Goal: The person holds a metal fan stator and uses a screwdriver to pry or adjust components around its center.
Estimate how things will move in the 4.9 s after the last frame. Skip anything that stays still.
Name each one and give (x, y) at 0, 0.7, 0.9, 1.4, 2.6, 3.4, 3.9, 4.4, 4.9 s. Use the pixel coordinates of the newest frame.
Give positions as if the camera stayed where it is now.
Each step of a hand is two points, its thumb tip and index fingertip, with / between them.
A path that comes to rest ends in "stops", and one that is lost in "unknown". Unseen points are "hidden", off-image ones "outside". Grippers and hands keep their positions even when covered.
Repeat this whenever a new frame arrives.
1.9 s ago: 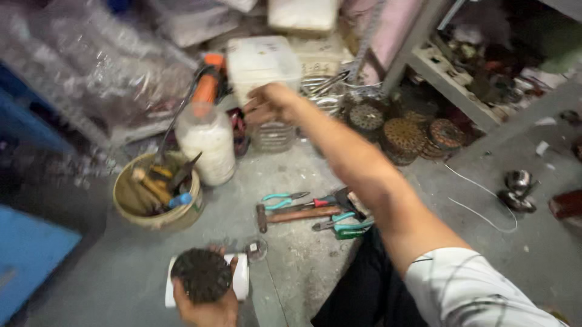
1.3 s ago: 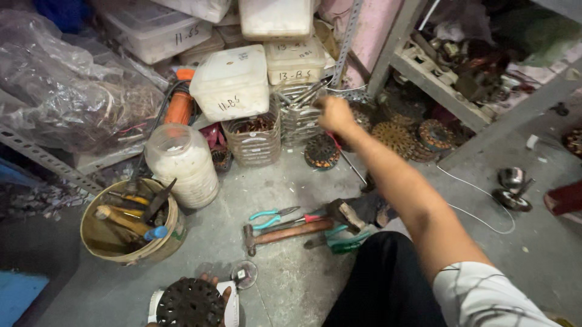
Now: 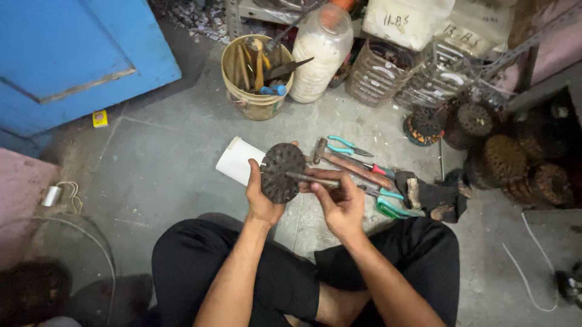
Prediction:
dark slotted fan stator: (283, 173) (275, 169) (275, 170) (268, 175) (261, 163) (263, 162) (263, 160) (259, 155) (267, 159)
wooden-handled hammer: (350, 167) (350, 167) (350, 167) (350, 167) (350, 167) (303, 125) (302, 136) stops
large teal pliers: (384, 197) (384, 197) (384, 197) (384, 197) (384, 197) (384, 197) (384, 197) (384, 197) (324, 192)
torn black sandpaper sheet: (435, 197) (435, 197) (435, 197) (435, 197) (435, 197) (435, 197) (435, 197) (442, 189) (450, 201)
steel fan shaft: (312, 180) (416, 144) (452, 114) hidden hidden hidden (349, 156) hidden hidden
left hand: (251, 160)/(292, 147) (253, 158)/(279, 147) (252, 156)/(280, 145) (246, 160)/(274, 156) (234, 152)/(264, 141) (239, 150)/(266, 140) (238, 149)/(265, 138) (232, 144)/(263, 133) (240, 147)/(272, 134)
right hand: (315, 184)/(316, 176) (410, 146)/(412, 138) (424, 127)/(428, 122) (398, 140)/(409, 117) (376, 157)/(387, 140) (294, 147)/(312, 135) (339, 180)/(338, 171) (413, 204)/(417, 187) (332, 216)/(333, 178)

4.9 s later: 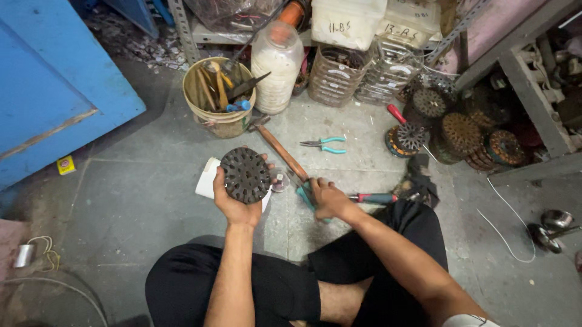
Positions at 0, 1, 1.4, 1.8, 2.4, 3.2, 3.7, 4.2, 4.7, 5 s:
dark slotted fan stator: (245, 175) (230, 179) (228, 183) (232, 187) (236, 182) (237, 183) (244, 182) (246, 187) (267, 196) (256, 203)
clear ribbed plastic jar: (388, 74) (388, 74) (388, 74) (388, 74) (375, 64) (357, 94) (360, 108) (353, 128) (350, 128) (356, 118)
small teal needle-nose pliers: (325, 144) (325, 144) (325, 144) (304, 142) (272, 150) stops
large teal pliers: (307, 195) (253, 161) stops
red-handled flat file: (364, 197) (385, 176) (390, 172) (408, 183) stops
steel fan shaft: hidden (321, 192) (408, 226) (507, 265) stops
bunch of steel fan shafts: (388, 76) (388, 76) (388, 76) (388, 76) (375, 64) (335, 149) (341, 162) (333, 182) (324, 188) (324, 188)
left hand: (215, 169)/(245, 150) (199, 177)/(228, 153) (196, 180)/(226, 157) (201, 187)/(231, 162) (207, 178)/(232, 159) (209, 178)/(234, 161) (219, 175)/(246, 160) (221, 178)/(245, 166) (251, 184)/(270, 178) (234, 192)/(250, 183)
right hand: (319, 216)/(313, 180) (342, 199)/(335, 184) (398, 188)/(397, 180) (294, 164)/(304, 153) (380, 72)/(390, 52) (358, 118)/(370, 118) (361, 71)/(384, 77) (360, 105)/(382, 103) (357, 110)/(375, 101) (368, 102)/(393, 86)

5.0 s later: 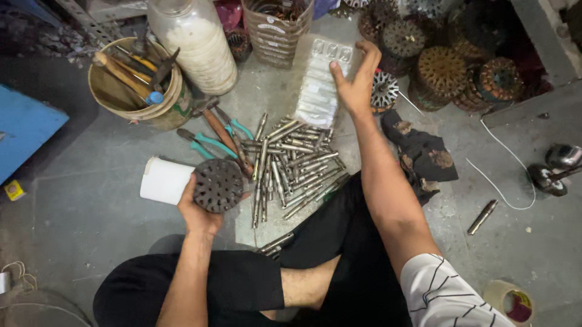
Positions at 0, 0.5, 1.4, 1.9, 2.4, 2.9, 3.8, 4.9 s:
dark slotted fan stator: (217, 185) (166, 183) (171, 188) (172, 188) (165, 198) (181, 198) (200, 207) (228, 202)
left hand: (190, 177)/(210, 165) (119, 189)/(140, 162) (112, 205)/(149, 167) (114, 204)/(143, 170) (109, 216)/(141, 179) (123, 216)/(153, 178) (164, 210)/(190, 186) (209, 200)/(223, 187)
right hand: (332, 64)/(359, 43) (252, 180)/(240, 169) (294, 217)/(289, 213) (277, 260)/(265, 254) (276, 262)/(251, 245) (301, 153)/(301, 142) (252, 203)/(252, 191) (233, 214)/(236, 207)

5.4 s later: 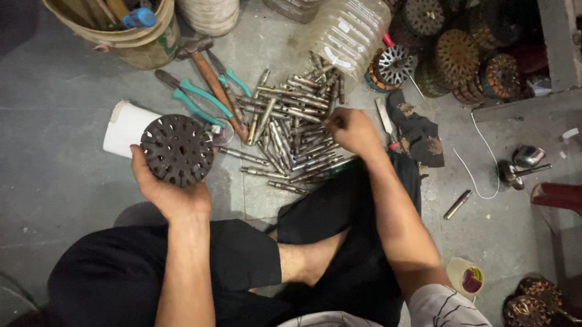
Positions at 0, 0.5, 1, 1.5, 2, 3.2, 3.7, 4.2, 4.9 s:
dark slotted fan stator: (177, 150) (184, 154) (175, 153) (188, 151) (207, 153) (204, 162) (238, 161) (235, 160) (210, 165)
steel fan shaft: hidden hidden (329, 97) (318, 84) (273, 139) (239, 165) (240, 165) (247, 167) (292, 163)
left hand: (130, 151)/(154, 127) (133, 158)/(159, 134) (125, 160)/(151, 132) (142, 155)/(165, 134) (161, 155)/(197, 132) (179, 175)/(196, 128) (251, 184)/(189, 121) (245, 186)/(189, 123) (228, 186)/(167, 140)
right hand: (327, 123)/(329, 121) (300, 95)/(299, 82) (338, 98)/(330, 73) (338, 81)/(339, 71) (299, 131)/(297, 122) (255, 174)/(245, 157) (259, 181)/(265, 158) (265, 156)/(260, 165) (310, 164)/(303, 152)

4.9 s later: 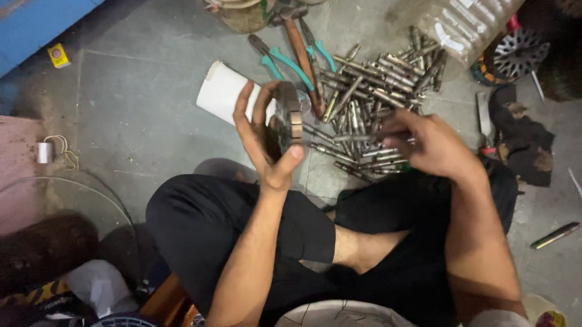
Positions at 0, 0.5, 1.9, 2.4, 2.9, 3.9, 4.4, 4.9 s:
dark slotted fan stator: (287, 123) (281, 124) (209, 137) (194, 132) (208, 151) (217, 133) (164, 183) (108, 194)
green and yellow screwdriver: (415, 158) (415, 158) (415, 158) (415, 158) (415, 158) outside (291, 266) (215, 256)
steel fan shaft: (368, 138) hidden (344, 187) hidden hidden hidden hidden hidden
left hand: (303, 149)/(251, 89) (284, 161)/(247, 91) (161, 147)/(199, 113) (153, 142)/(191, 105) (156, 148)/(195, 106) (163, 135)/(193, 103) (163, 218)/(128, 139) (90, 255)/(67, 171)
right hand: (389, 143)/(385, 128) (303, 320)/(274, 287) (347, 202)/(337, 176) (392, 195)/(388, 171) (471, 130)/(477, 125) outside (314, 245)/(310, 232) (273, 263)/(262, 231)

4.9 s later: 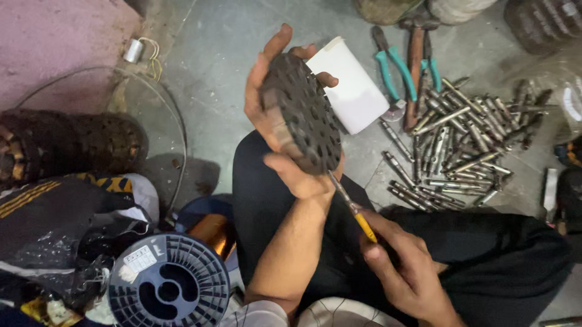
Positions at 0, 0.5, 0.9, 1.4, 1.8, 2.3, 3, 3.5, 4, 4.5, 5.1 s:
dark slotted fan stator: (302, 114) (271, 92) (282, 99) (284, 104) (278, 103) (281, 99) (280, 101) (296, 101) (295, 99) (299, 97) (420, 111)
green and yellow screwdriver: (362, 222) (358, 196) (343, 203) (357, 208) (354, 211) (365, 210) (363, 208) (377, 205) (370, 217) (378, 198) (521, 106)
left hand: (266, 166)/(264, 71) (213, 118)/(246, 68) (243, 99)/(292, 81) (260, 97)/(306, 76) (256, 93)/(304, 70) (256, 92)/(305, 71) (258, 91)/(307, 74) (271, 88)/(319, 75) (276, 88)/(325, 78) (279, 90)/(324, 81) (430, 76)/(414, 70)
right hand: (367, 248)/(362, 213) (364, 220)/(367, 184) (363, 243)/(367, 214) (381, 257)/(384, 226) (378, 261)/(386, 231) (391, 266)/(395, 229) (388, 265)/(395, 231) (400, 257)/(406, 224) (400, 275)/(406, 243) (399, 242)/(408, 214) (454, 159)/(472, 140)

